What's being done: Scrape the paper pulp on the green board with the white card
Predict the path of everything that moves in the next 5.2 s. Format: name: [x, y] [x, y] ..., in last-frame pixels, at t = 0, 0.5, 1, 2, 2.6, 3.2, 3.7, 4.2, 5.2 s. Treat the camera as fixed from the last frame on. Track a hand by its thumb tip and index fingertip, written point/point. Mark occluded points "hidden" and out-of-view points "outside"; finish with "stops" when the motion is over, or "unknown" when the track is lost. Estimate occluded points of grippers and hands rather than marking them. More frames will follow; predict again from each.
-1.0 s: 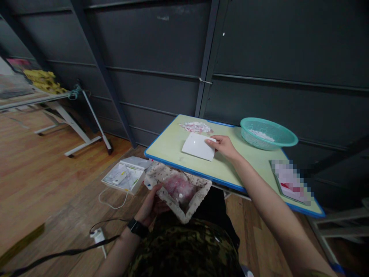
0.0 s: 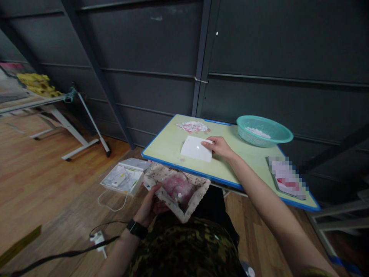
white scraper card: [197, 149] [192, 151] [209, 135] [204, 145] [200, 148] [197, 149] [196, 158] [198, 146] [210, 145]
right hand: [202, 144]/[204, 148] [197, 147]/[199, 150] [216, 131]/[216, 135] [210, 137]/[210, 140] [206, 141]/[207, 144] [202, 144]/[204, 147] [201, 149]/[202, 151] [205, 138]/[205, 140] [216, 136]/[216, 139]

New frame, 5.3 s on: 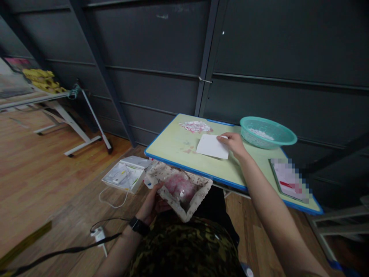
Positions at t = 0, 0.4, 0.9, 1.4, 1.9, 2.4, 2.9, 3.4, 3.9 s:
white scraper card: [213, 146] [210, 150] [211, 146] [203, 156] [206, 144] [199, 154] [202, 148] [201, 153] [202, 145]
right hand: [217, 138]/[218, 141] [214, 141]/[215, 144] [216, 141]/[219, 143] [209, 152]/[215, 153] [212, 139]/[213, 141] [206, 147]/[207, 149] [207, 143]/[207, 145] [207, 146]/[208, 148] [210, 140]/[209, 142]

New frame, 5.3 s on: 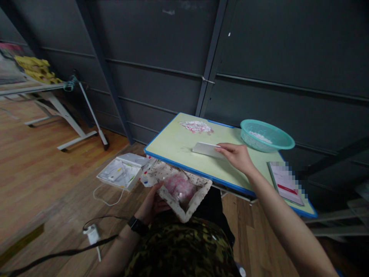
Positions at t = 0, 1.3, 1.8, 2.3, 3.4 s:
white scraper card: [208, 150] [203, 154] [204, 157] [201, 165] [191, 146]
right hand: [217, 149]/[214, 149] [214, 158]/[210, 156] [215, 161]/[210, 159] [215, 168]/[210, 166] [199, 148]/[196, 147]

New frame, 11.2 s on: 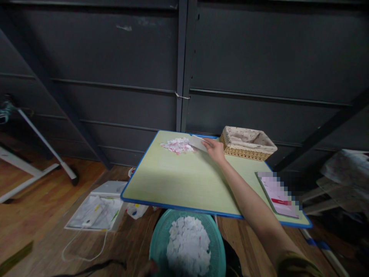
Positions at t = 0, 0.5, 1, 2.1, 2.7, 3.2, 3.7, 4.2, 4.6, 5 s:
white scraper card: [199, 143] [201, 145] [199, 146] [197, 148] [199, 150] stops

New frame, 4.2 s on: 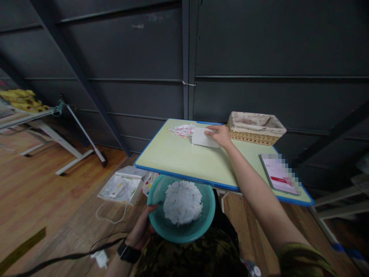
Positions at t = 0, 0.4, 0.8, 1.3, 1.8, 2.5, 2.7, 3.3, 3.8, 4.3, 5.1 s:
white scraper card: [205, 137] [205, 136] [205, 136] [211, 132] [210, 134] [212, 137] [214, 136] [211, 137] [211, 138] [212, 140] [201, 143]
left hand: [161, 207]/[164, 202] [160, 207]/[164, 203] [160, 207]/[164, 204] [160, 207]/[164, 202] [160, 207]/[164, 203] [160, 206]/[165, 203] [160, 207]/[165, 202] [160, 207]/[165, 203] [160, 206]/[165, 202] [159, 202]/[164, 197] [162, 200]/[166, 195]
right hand: [207, 132]/[205, 129] [207, 131]/[205, 129] [207, 132]/[204, 129] [214, 128]/[213, 124] [212, 128]/[211, 126] [214, 130]/[213, 127] [216, 129]/[215, 127] [213, 130]/[211, 128] [212, 131]/[210, 130] [213, 135]/[213, 134] [202, 139]/[203, 137]

